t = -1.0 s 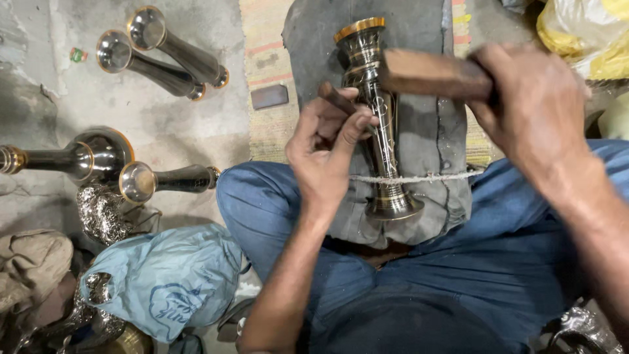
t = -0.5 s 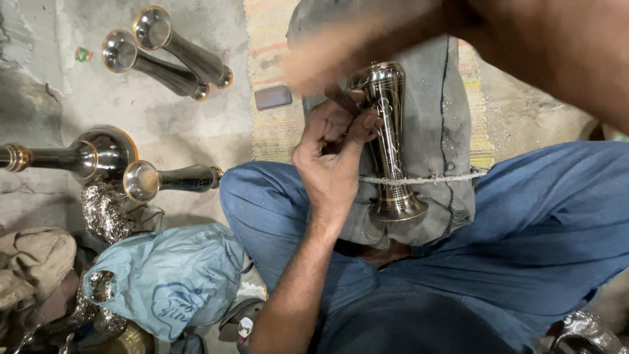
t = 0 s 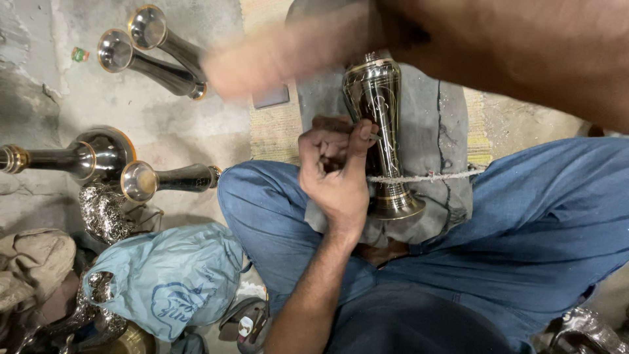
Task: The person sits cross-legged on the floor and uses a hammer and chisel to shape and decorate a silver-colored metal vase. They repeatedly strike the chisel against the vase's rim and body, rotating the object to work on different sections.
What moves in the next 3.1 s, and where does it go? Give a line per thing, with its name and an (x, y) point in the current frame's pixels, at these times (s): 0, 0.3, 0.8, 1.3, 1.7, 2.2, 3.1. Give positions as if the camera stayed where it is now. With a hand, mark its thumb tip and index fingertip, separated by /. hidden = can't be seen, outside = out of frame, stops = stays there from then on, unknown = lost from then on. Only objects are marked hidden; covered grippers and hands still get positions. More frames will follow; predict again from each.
wooden block mallet: (350, 61) (333, 82) (336, 94) (328, 70) (329, 48) (474, 57) (501, 62)
dark metal chisel: (344, 128) (338, 129) (341, 133) (340, 115) (345, 112) (400, 97) (365, 112)
left hand: (362, 128)/(341, 130) (354, 130)/(339, 125) (354, 131)/(335, 133) (360, 118)/(343, 122) (366, 119)/(348, 122) (404, 120)/(398, 86) (370, 120)/(379, 98)

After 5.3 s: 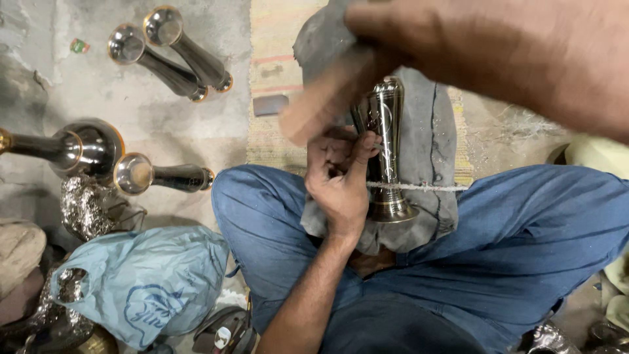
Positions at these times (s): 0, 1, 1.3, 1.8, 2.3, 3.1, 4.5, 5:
wooden block mallet: (339, 88) (411, 70) (460, 80) (496, 148) (471, 114) (348, 72) (445, 73) (478, 131)
dark metal chisel: (350, 136) (365, 117) (398, 107) (419, 144) (362, 116) (335, 127) (378, 110) (419, 133)
left hand: (366, 136)/(349, 136) (376, 130)/(359, 108) (395, 132)/(391, 98) (403, 161)/(425, 134) (369, 138)/(364, 108) (348, 133)/(330, 127) (381, 135)/(371, 105) (402, 156)/(413, 124)
right hand: (382, 39)/(398, 10) (456, 65)/(453, 38) (486, 111)/(503, 74) (481, 142)/(500, 139) (474, 124)/(500, 106) (424, 69)/(436, 53) (472, 111)/(482, 89) (472, 146)/(489, 136)

